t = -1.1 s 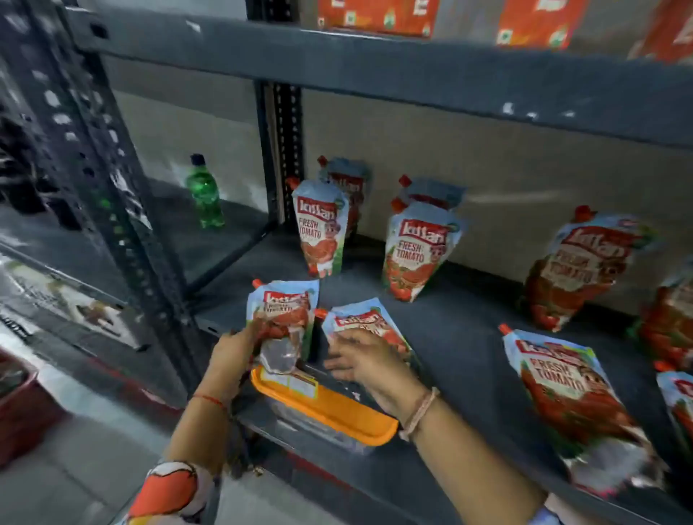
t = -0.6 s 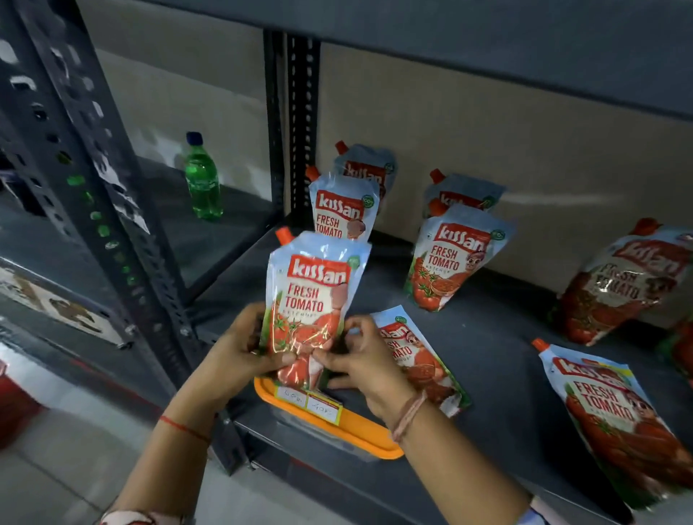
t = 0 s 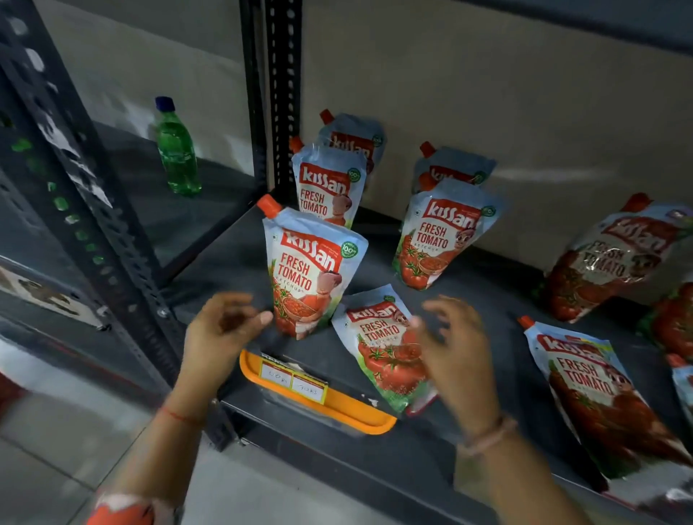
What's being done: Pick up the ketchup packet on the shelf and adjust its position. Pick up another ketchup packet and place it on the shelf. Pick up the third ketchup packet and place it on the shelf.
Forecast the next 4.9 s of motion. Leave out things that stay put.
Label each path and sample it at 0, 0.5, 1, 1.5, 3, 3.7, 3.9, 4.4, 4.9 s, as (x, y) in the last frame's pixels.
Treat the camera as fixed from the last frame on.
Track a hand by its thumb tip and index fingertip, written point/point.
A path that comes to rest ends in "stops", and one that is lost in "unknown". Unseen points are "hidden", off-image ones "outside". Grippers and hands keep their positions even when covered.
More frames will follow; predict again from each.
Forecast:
Kissan ketchup pouch: (384, 346) (420, 373) (401, 298) (390, 307) stops
Kissan ketchup pouch with yellow price strip: (685, 392) (685, 392) (685, 392) (685, 392) (685, 392) outside outside outside outside
left hand: (267, 319)/(257, 300) (428, 435)/(405, 409) (364, 348)/(358, 303) (542, 428)/(541, 424) outside outside outside outside outside
right hand: (408, 316)/(419, 305) (429, 428)/(426, 390) (384, 350)/(413, 334) (686, 415)/outside outside outside outside outside outside

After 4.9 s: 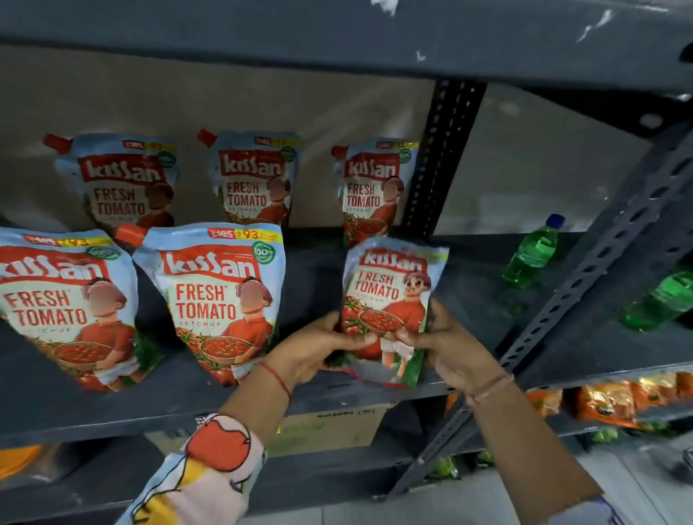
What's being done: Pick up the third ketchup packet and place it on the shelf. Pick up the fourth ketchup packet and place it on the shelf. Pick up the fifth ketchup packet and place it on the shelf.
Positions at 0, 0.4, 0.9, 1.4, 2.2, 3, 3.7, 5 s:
Kissan ketchup pouch with yellow price strip: (67, 308) (67, 308) (67, 308) (67, 308) (67, 308) (82, 313) (95, 313) (95, 313)
Kissan ketchup pouch with yellow price strip: (388, 308) (354, 291) (433, 291) (432, 290) (432, 290) (432, 290) hidden hidden
left hand: (379, 346)/(369, 321) (355, 373)/(322, 302) (423, 367)/(390, 298) (242, 423)/(195, 385) (176, 401)/(143, 367) (78, 396)/(76, 335) outside outside
right hand: (394, 339)/(397, 297) (361, 345)/(377, 294) (415, 358)/(446, 305) (288, 416)/(328, 350) (251, 385)/(286, 355) (80, 391)/(105, 332) outside outside

